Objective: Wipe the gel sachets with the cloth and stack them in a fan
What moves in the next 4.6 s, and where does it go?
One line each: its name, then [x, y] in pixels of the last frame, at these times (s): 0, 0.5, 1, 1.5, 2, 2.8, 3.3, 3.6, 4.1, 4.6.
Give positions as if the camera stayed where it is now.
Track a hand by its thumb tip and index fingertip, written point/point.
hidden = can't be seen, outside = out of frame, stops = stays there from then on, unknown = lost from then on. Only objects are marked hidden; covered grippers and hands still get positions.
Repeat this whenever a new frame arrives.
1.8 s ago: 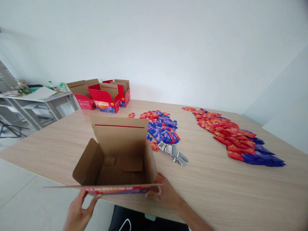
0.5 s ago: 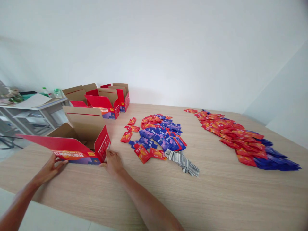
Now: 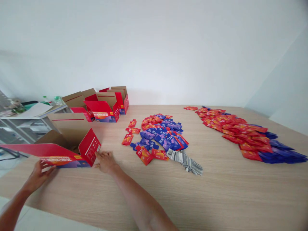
open red cardboard box: [65, 145] [80, 143] stops
grey striped cloth: [185, 161] [185, 161] [178, 157] [178, 157] [183, 155] [169, 164] [161, 185] [162, 175] [162, 186] [175, 167]
red gel sachet: [144, 155] [144, 155] [146, 155] [144, 167] [145, 171] [160, 184] [147, 175] [147, 176] [147, 178] [155, 183]
left hand: [59, 162]/[49, 160] [96, 176]/[96, 173] [151, 159]/[147, 150] [145, 170]/[138, 158] [147, 177]/[141, 165] [158, 175]/[162, 175] [142, 177]/[154, 173] unknown
right hand: [94, 165]/[93, 153] [159, 171]/[155, 172] [181, 166]/[178, 152] [183, 161]/[177, 155] [187, 157]/[182, 153] [175, 169]/[171, 161] [161, 197]/[158, 188] [161, 183]/[159, 177] [163, 196]/[159, 188] [177, 169]/[173, 166]

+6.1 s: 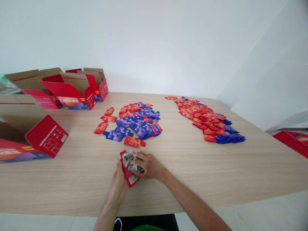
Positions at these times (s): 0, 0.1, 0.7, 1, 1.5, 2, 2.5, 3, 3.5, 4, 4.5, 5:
grey striped cloth: [133, 163] [133, 169] [143, 153] [144, 151] [144, 150] [145, 149] [148, 147] [155, 141] [157, 141] [145, 149] [139, 166] [139, 165]
red gel sachet: [128, 172] [124, 167] [111, 173] [101, 172] [93, 155] [96, 164] [93, 162] [86, 170] stops
red gel sachet: [134, 142] [134, 142] [134, 142] [134, 142] [134, 142] [134, 142] [134, 142] [138, 143] [137, 147] [139, 166] [131, 161] [129, 164]
left hand: [119, 158]/[130, 155] [117, 158]/[129, 155] [117, 164]/[112, 160] [105, 161]/[101, 158] [92, 159]/[94, 152] [101, 158]/[90, 152] [94, 161]/[90, 155] [134, 146]/[137, 139] [136, 150]/[136, 145] [132, 157]/[140, 158] [128, 161]/[134, 160] [125, 160]/[133, 157]
right hand: [130, 173]/[129, 166] [131, 180]/[130, 172] [141, 161]/[139, 155] [142, 156]/[141, 151] [142, 155]/[141, 151] [143, 154]/[142, 150] [146, 151]/[144, 147] [153, 143]/[151, 141] [155, 141]/[154, 139] [144, 152]/[143, 148] [136, 172]/[134, 166] [136, 170]/[133, 165]

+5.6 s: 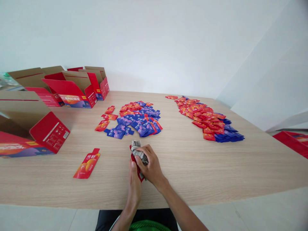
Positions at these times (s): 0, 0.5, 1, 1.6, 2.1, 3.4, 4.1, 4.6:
grey striped cloth: [139, 153] [140, 163] [154, 160] [141, 162] [141, 174] [138, 171] [150, 161] [150, 161]
red gel sachet: [137, 166] [129, 162] [134, 170] [141, 181] [131, 164] [127, 168] [116, 162] [103, 162]
left hand: [133, 159]/[138, 157] [125, 154]/[132, 153] unknown
right hand: [137, 157]/[135, 152] [137, 167]/[134, 164] [153, 156]/[151, 155] [138, 168]/[135, 163] [139, 182]/[135, 175] [137, 179]/[134, 172] [148, 165]/[146, 161] [148, 164]/[146, 161]

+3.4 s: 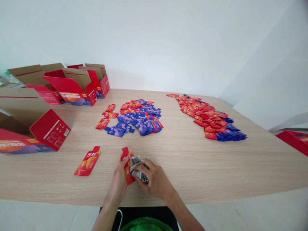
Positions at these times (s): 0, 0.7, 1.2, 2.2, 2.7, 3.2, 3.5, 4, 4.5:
grey striped cloth: [139, 169] [150, 160] [150, 159] [155, 157] [155, 156] [155, 155] [154, 156] [141, 168] [141, 169]
red gel sachet: [128, 166] [116, 160] [103, 160] [101, 163] stops
red gel sachet: [103, 123] [103, 123] [103, 123] [103, 122] [103, 124] [96, 130] [107, 140] [134, 161] [132, 158]
left hand: [128, 157]/[129, 155] [119, 163]/[120, 155] [106, 165]/[109, 158] [107, 126]/[102, 122] [106, 125]/[103, 122] [97, 127]/[96, 127] [105, 143]/[109, 142] [130, 166]/[137, 164] [130, 166]/[139, 165]
right hand: [137, 177]/[134, 170] [148, 164]/[146, 160] [149, 163]/[146, 159] [154, 159]/[151, 155] [153, 158]/[151, 155] [153, 158]/[152, 155] [152, 160]/[150, 155] [139, 175]/[137, 169] [138, 174]/[136, 169]

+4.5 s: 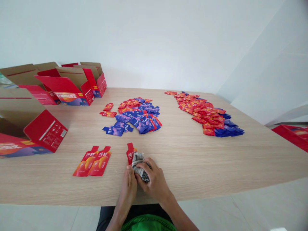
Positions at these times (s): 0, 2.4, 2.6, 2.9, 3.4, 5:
grey striped cloth: [141, 167] [146, 157] [146, 164] [148, 164] [150, 166] [144, 161]
red gel sachet: [131, 157] [139, 165] [139, 164] [138, 162] [136, 161] [136, 165]
left hand: [129, 164]/[139, 164] [135, 168]/[140, 163] unknown
right hand: [138, 173]/[136, 167] [144, 162]/[142, 157] [143, 169]/[141, 164] [145, 169]/[143, 164] [149, 172]/[147, 166] [142, 165]/[139, 160]

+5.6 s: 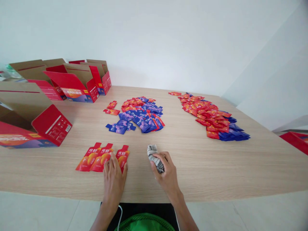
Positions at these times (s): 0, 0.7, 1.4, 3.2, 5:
grey striped cloth: [155, 158] [156, 160] [163, 136] [163, 135] [143, 162]
red gel sachet: [121, 158] [116, 155] [115, 158] stops
left hand: [124, 162]/[115, 151] [120, 158]/[117, 154] [133, 165]/[135, 155] [135, 166]/[139, 156] unknown
right hand: [153, 161]/[151, 157] [154, 163]/[153, 159] [159, 128]/[161, 127] [156, 127]/[158, 127] [140, 167]/[137, 160]

